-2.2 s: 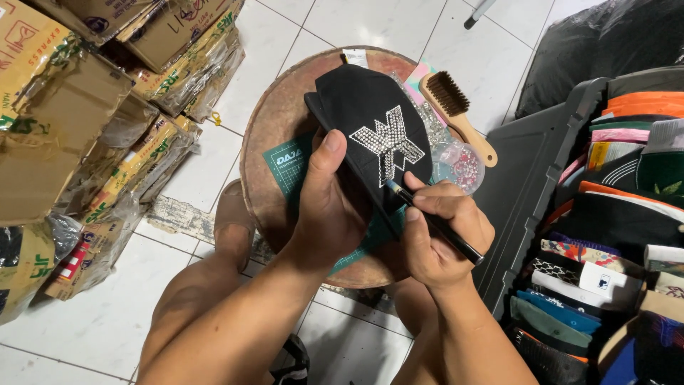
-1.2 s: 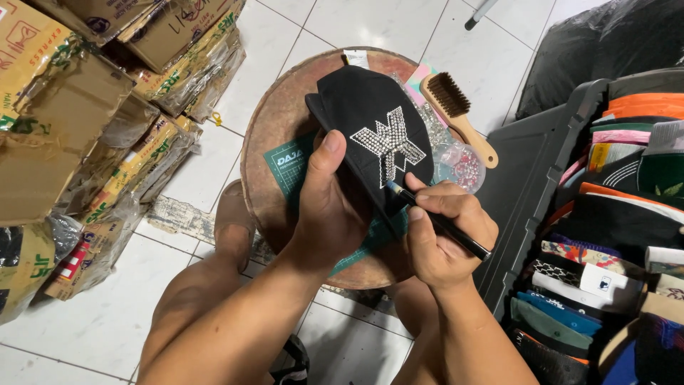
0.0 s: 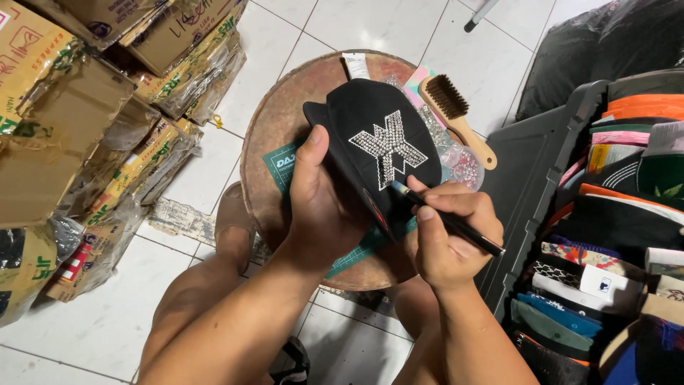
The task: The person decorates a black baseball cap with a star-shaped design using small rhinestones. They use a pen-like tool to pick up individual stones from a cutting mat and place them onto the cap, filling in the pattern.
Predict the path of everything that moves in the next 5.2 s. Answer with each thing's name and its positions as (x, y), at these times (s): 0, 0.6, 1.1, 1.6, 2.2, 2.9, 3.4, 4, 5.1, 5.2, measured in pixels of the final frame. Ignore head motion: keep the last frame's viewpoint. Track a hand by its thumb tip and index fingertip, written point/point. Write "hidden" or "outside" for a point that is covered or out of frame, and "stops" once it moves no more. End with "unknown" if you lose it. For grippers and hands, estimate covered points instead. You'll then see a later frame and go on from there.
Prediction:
black baseball cap with rhinestone design: (376, 142) (378, 142) (336, 109) (293, 73) (299, 75) (299, 79) (302, 82) (306, 86) (370, 126) (375, 131)
black rhinestone picker pen with blue tip: (448, 218) (459, 214) (528, 191) (458, 181) (423, 188) (415, 196) (411, 197) (438, 186) (481, 177) (482, 183)
left hand: (324, 131)/(364, 104) (320, 127)/(365, 104) (267, 101)/(319, 67) (201, 72)/(263, 30) (210, 69)/(268, 29) (217, 73)/(272, 37) (222, 76)/(275, 34) (229, 79)/(286, 40) (346, 123)/(353, 101) (351, 127)/(357, 108)
right hand: (424, 203)/(429, 202) (437, 202)/(441, 195) (523, 189)/(528, 184) (447, 184)/(448, 178) (412, 189)/(412, 185) (403, 199)/(402, 194) (400, 200)/(399, 196) (433, 187)/(435, 184) (490, 176)/(476, 168) (480, 180)/(476, 171)

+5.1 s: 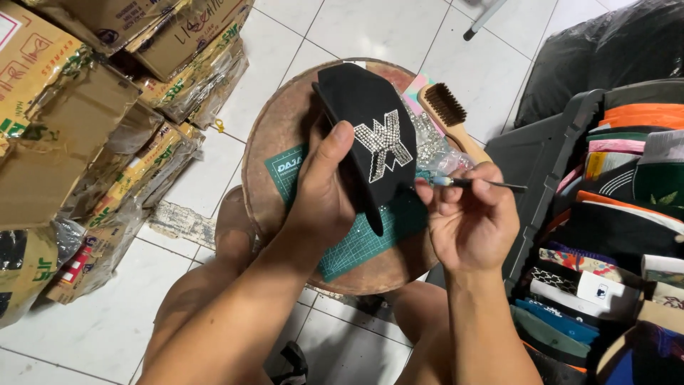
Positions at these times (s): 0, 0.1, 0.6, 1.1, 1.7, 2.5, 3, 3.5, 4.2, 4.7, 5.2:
black baseball cap with rhinestone design: (369, 135) (373, 140) (374, 145) (375, 146) (375, 147) (372, 150) (304, 94) (296, 89) (303, 91) (307, 93) (315, 101)
black rhinestone picker pen with blue tip: (477, 184) (477, 190) (449, 214) (437, 217) (449, 214) (464, 215) (476, 186) (423, 193) (419, 197) (430, 192) (430, 185)
left hand: (345, 132)/(352, 111) (350, 136)/(356, 117) (354, 132)/(370, 115) (350, 134)/(363, 123) (356, 133)/(372, 114) (339, 130)/(370, 108) (242, 80)/(295, 51) (228, 76)/(285, 43) (243, 78)/(296, 38) (248, 80)/(295, 37) (260, 90)/(310, 53)
right hand: (485, 183)/(472, 175) (476, 188)/(472, 179) (425, 200)/(435, 201) (413, 204)/(421, 204) (427, 200)/(431, 199) (442, 200)/(449, 200) (463, 185)/(466, 180) (414, 197)/(412, 194) (407, 201)/(407, 198) (420, 196)/(417, 193) (432, 182)/(429, 183)

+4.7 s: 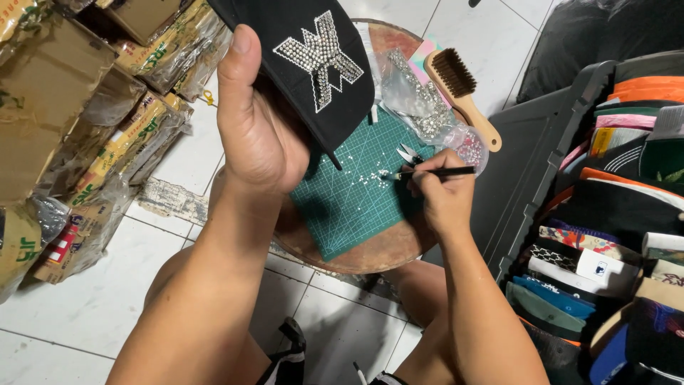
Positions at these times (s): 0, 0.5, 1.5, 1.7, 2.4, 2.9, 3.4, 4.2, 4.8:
black baseball cap with rhinestone design: (307, 58) (316, 67) (320, 69) (323, 70) (325, 73) (336, 77) (384, 110) stops
black rhinestone picker pen with blue tip: (434, 173) (435, 165) (431, 175) (426, 179) (423, 183) (474, 167) (476, 176) (441, 189) (448, 190)
left hand: (241, 41)/outside (255, 53)/(310, 12) (267, 51)/(320, 19) (269, 55)/(323, 22) (275, 59)/(324, 22) (287, 62)/(331, 39) (361, 97)/(369, 75) (365, 104)/(368, 81) (364, 104)/(365, 78)
right hand: (423, 177)/(421, 174) (437, 162)/(434, 163) (418, 184)/(415, 175) (412, 184)/(411, 179) (408, 187)/(408, 182) (461, 168)/(465, 163) (446, 165)/(457, 164) (410, 171)/(419, 172) (415, 171)/(422, 171)

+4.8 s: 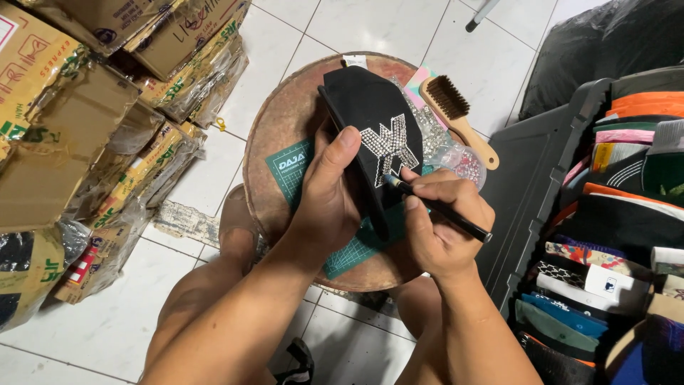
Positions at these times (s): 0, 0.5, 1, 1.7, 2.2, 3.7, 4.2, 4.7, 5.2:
black baseball cap with rhinestone design: (373, 138) (375, 138) (377, 142) (299, 112) (300, 117) (354, 142) stops
black rhinestone picker pen with blue tip: (440, 210) (468, 195) (479, 160) (445, 162) (404, 166) (461, 168) (427, 186) (421, 188) (415, 195)
left hand: (355, 130)/(357, 104) (350, 128)/(361, 109) (338, 127)/(379, 101) (220, 100)/(265, 71) (228, 106)/(272, 77) (319, 134)/(344, 102) (342, 143)/(334, 98) (347, 143)/(333, 98) (349, 144)/(332, 99)
right hand: (408, 192)/(415, 191) (440, 180)/(448, 180) (457, 161)/(467, 152) (428, 170)/(427, 162) (391, 173)/(391, 170) (442, 167)/(450, 160) (399, 178)/(408, 174) (391, 179)/(401, 175) (383, 182)/(395, 180)

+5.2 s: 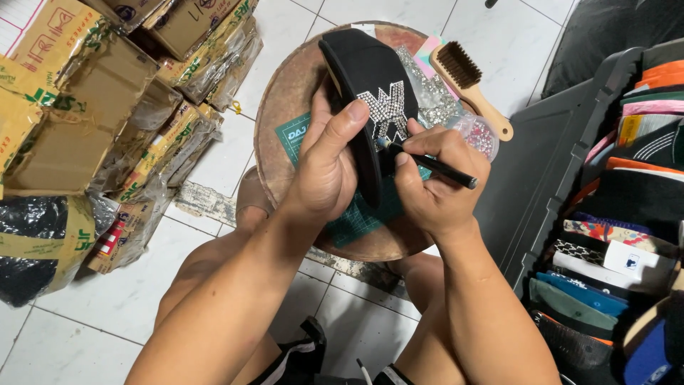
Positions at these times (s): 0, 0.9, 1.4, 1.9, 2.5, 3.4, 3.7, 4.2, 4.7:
black baseball cap with rhinestone design: (371, 106) (368, 108) (371, 90) (371, 93) (370, 97) (371, 98) (368, 100) (312, 66) (286, 55)
black rhinestone picker pen with blue tip: (430, 163) (466, 151) (461, 173) (443, 178) (438, 170) (455, 164) (457, 163) (484, 135) (438, 141)
left hand: (363, 109)/(346, 67) (344, 101)/(347, 65) (341, 120)/(348, 57) (340, 131)/(351, 64) (345, 130)/(348, 63) (346, 127)/(360, 65) (345, 124)/(357, 65) (276, 72)/(295, 36) (227, 52)/(274, 17)
right hand: (397, 150)/(409, 148) (438, 141)/(451, 139) (440, 156)/(451, 158) (421, 162)/(430, 165) (415, 152)/(422, 153) (436, 146)/(444, 150) (436, 144)/(447, 149) (463, 131)/(466, 130) (426, 148)/(424, 139)

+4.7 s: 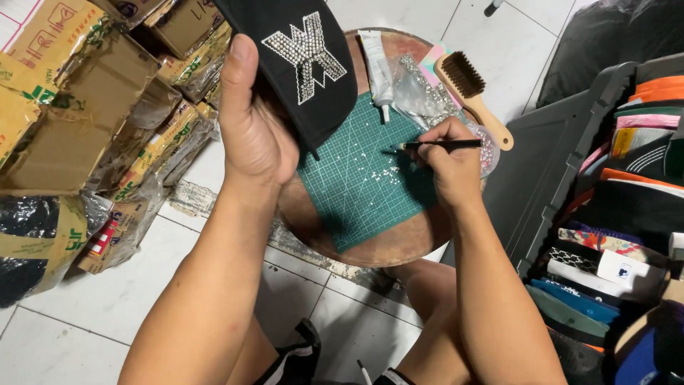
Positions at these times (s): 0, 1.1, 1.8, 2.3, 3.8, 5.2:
black baseball cap with rhinestone design: (295, 56) (304, 68) (327, 78) (350, 98) (377, 115) (377, 117)
black rhinestone picker pen with blue tip: (440, 144) (400, 157) (430, 140) (443, 141) (437, 172) (437, 172)
left hand: (238, 52)/(283, 17) (259, 63)/(282, 26) (293, 70)/(309, 35) (335, 84)/(328, 51) (367, 110)/(357, 72) (367, 111)/(358, 75)
right hand: (428, 150)/(426, 142) (388, 164)/(383, 160) (448, 135)/(441, 138) (456, 134)/(446, 138) (413, 160)/(415, 158) (411, 158)/(414, 155)

